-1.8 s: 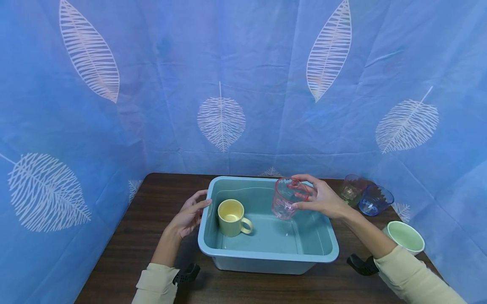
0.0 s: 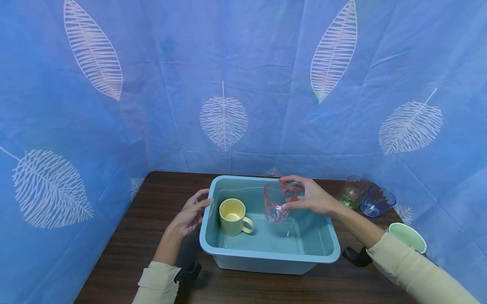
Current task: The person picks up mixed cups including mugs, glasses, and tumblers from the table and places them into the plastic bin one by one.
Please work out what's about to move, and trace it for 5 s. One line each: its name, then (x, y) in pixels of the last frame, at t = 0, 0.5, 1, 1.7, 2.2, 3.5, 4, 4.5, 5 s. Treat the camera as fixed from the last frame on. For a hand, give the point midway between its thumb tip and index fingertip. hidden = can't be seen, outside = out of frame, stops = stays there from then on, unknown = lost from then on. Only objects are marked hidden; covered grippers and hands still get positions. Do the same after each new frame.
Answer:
clear pink glass with red rim: (277, 202) (273, 202) (271, 201) (270, 206) (267, 206) (264, 214) stops
right hand: (287, 192) (282, 192) (279, 195) (278, 201) (275, 199) (272, 209) (272, 211) (272, 213) (277, 206)

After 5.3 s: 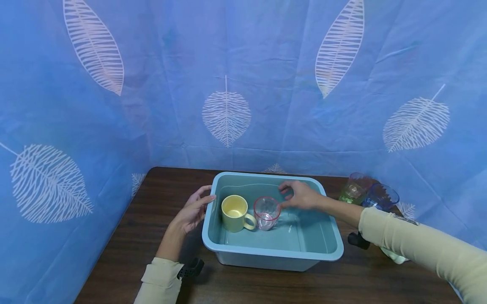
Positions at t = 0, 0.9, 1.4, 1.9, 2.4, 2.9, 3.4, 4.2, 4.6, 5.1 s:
right hand: (283, 198) (299, 198) (304, 200) (312, 197) (321, 193) (335, 191) (346, 188) (357, 191) (359, 193) (361, 191)

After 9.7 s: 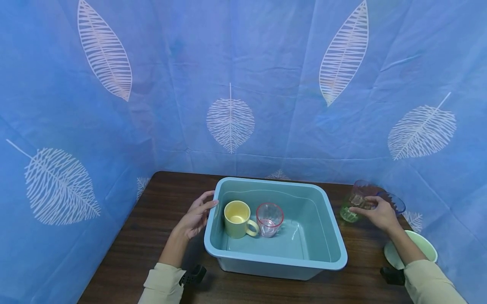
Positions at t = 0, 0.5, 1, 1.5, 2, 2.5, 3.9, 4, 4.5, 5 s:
clear green glass: (353, 208) (353, 205) (354, 200) (355, 197) (357, 197) (356, 193) (347, 188) (346, 188) (344, 185) (341, 185)
right hand: (366, 203) (367, 198) (367, 192) (368, 189) (369, 185) (368, 182) (359, 179) (358, 178) (356, 176) (354, 177)

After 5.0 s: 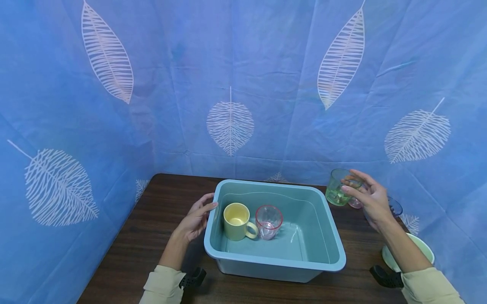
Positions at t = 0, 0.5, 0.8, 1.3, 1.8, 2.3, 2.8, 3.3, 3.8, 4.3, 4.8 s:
clear green glass: (339, 187) (336, 188) (333, 189) (329, 192) (324, 194) (319, 194) (316, 194) (313, 195) (310, 197) (308, 200) (306, 202)
right hand: (352, 179) (349, 179) (347, 179) (342, 182) (335, 186) (331, 187) (327, 189) (325, 189) (323, 192) (321, 195) (319, 196)

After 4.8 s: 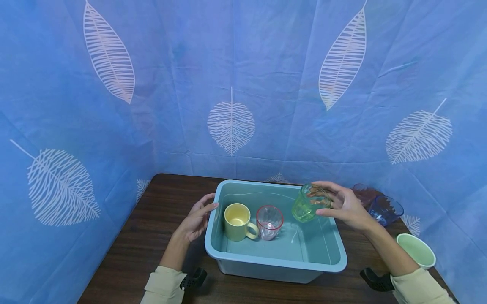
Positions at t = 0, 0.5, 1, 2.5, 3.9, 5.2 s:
clear green glass: (307, 203) (306, 204) (304, 207) (296, 209) (270, 212) (252, 219)
right hand: (320, 197) (318, 198) (314, 200) (306, 204) (275, 207) (255, 214)

